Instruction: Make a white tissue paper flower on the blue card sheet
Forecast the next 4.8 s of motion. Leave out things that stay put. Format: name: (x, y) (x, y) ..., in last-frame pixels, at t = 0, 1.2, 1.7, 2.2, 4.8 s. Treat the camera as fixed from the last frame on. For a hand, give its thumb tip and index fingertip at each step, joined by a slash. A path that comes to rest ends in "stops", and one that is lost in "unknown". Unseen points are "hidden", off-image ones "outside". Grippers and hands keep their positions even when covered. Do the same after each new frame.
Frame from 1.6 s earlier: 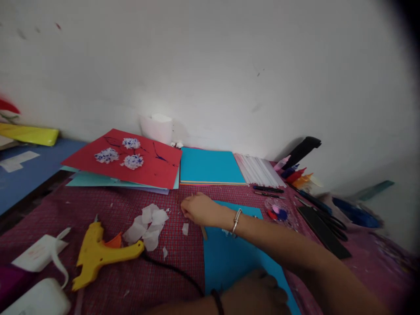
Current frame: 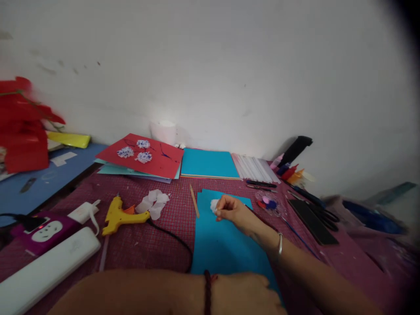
left hand: outside (171, 192)/(170, 192) (171, 195)/(170, 199) (167, 197)/(168, 197) unknown
right hand: (215, 214)/(222, 213) (228, 235)/(222, 232) (228, 236)/(218, 233) (229, 239)/(217, 236) (225, 238)/(214, 235)

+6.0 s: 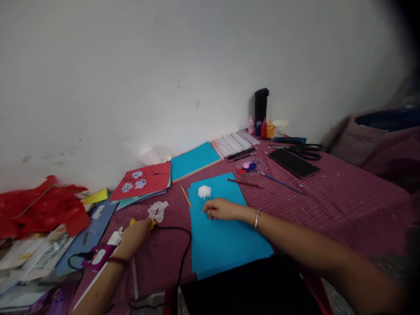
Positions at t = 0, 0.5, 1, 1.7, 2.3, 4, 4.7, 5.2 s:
left hand: (149, 230)/(151, 230) (179, 188)/(180, 184) (190, 168)/(190, 167) (213, 191)/(211, 179) (212, 195)/(214, 184) (248, 242)/(251, 236) (249, 238)/(254, 234) unknown
right hand: (211, 213)/(203, 214) (211, 213)/(202, 213) (214, 211)/(208, 212) (213, 211)/(206, 213) (224, 209)/(218, 209) (191, 197)/(189, 198) (253, 169)/(250, 168) (279, 173)/(275, 173)

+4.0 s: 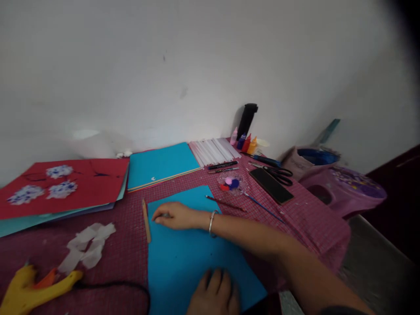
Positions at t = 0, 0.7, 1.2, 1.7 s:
left hand: (233, 297)/(233, 282) (232, 285)/(236, 277) unknown
right hand: (155, 222)/(152, 222) (243, 192)/(238, 189) (263, 197)/(257, 196) (261, 198)/(256, 197)

